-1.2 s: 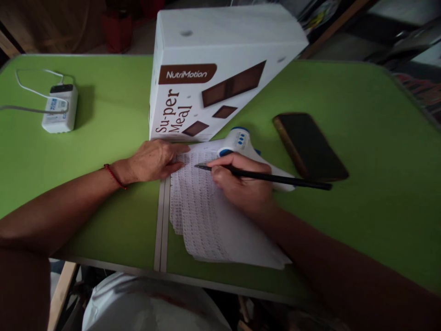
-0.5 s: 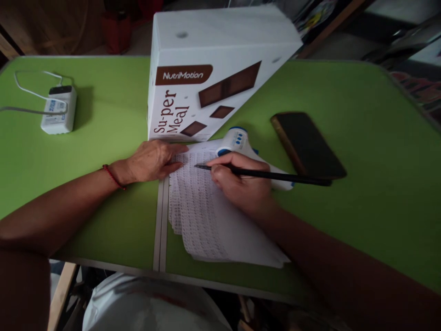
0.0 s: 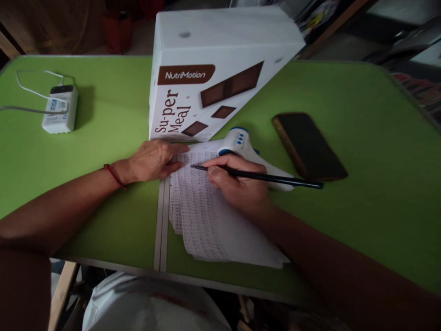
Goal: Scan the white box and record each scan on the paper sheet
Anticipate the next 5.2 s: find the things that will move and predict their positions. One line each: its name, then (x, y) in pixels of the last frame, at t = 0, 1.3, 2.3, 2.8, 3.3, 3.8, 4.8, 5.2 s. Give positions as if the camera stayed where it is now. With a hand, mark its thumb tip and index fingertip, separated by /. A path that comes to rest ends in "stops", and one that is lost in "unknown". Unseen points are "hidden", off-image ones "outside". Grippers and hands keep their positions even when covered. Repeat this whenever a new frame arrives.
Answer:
right hand: (206, 168)/(200, 169) (208, 168)/(203, 169) (210, 168)/(207, 170) (207, 168)/(202, 172) (205, 170)/(202, 174) (208, 171)/(203, 173) (211, 170)/(205, 172) (209, 167)/(209, 172)

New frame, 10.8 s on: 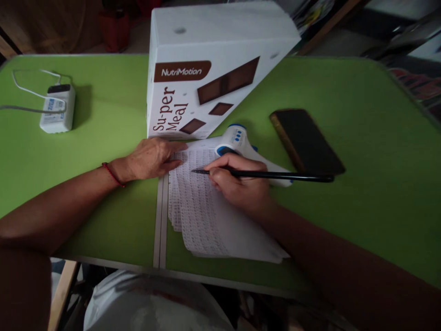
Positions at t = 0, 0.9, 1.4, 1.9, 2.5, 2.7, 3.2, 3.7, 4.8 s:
black pen: (262, 175) (267, 173) (264, 175) (258, 177) (261, 176) (262, 176) (264, 176) (265, 175) (231, 194)
left hand: (177, 160)/(183, 152) (177, 160)/(184, 151) (178, 160)/(184, 151) (178, 160)/(185, 152) (178, 160)/(185, 152) (177, 160)/(184, 150) (177, 161)/(185, 151) (178, 161)/(185, 150) (178, 148)/(175, 106)
right hand: (209, 170)/(204, 173) (212, 169)/(208, 172) (207, 170)/(207, 174) (204, 173)/(202, 176) (205, 170)/(205, 175) (206, 173)/(206, 177) (209, 172)/(206, 176) (211, 171)/(208, 174) (218, 170)/(198, 172)

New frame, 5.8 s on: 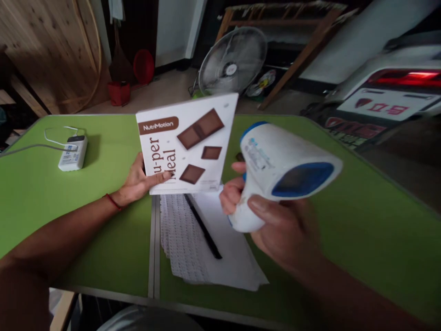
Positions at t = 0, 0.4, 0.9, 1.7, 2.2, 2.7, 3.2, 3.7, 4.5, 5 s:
black pen: (203, 228) (203, 228) (203, 228) (203, 228) (203, 228) (203, 228) (203, 228) (203, 228) (217, 224) (234, 212)
white NutriMotion Super Meal box: (186, 147) (199, 163) (198, 162) (200, 162) (200, 162) (196, 152) (182, 138) (180, 135) (181, 138) (181, 138)
left hand: (170, 175)/(159, 159) (176, 189)/(167, 166) (178, 188)/(168, 164) (177, 189)/(168, 163) (177, 189)/(168, 163) (174, 182)/(160, 158) (166, 169)/(153, 146) (165, 168)/(145, 136) (179, 195)/(178, 182) (175, 195)/(175, 186)

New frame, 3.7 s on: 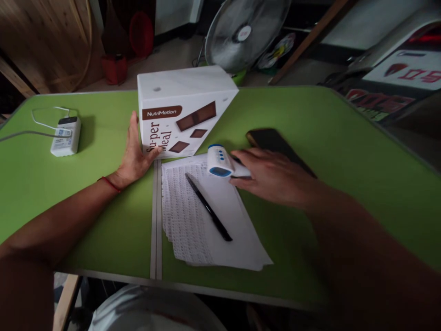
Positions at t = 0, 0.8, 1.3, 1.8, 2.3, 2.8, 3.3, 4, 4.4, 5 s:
black pen: (208, 208) (221, 207) (245, 195) (242, 185) (236, 185) (236, 186) (239, 184) (238, 185) (238, 185) (242, 183)
left hand: (165, 150)/(142, 114) (180, 179)/(178, 166) (175, 179)/(176, 170) stops
right hand: (231, 177)/(223, 162) (206, 187)/(191, 182) (202, 173)/(193, 181) (196, 180)/(192, 181) (193, 180)/(189, 182) (196, 182)/(189, 182) (196, 180)/(191, 181) (197, 181)/(192, 184) (196, 182)/(192, 184) (198, 178)/(194, 180)

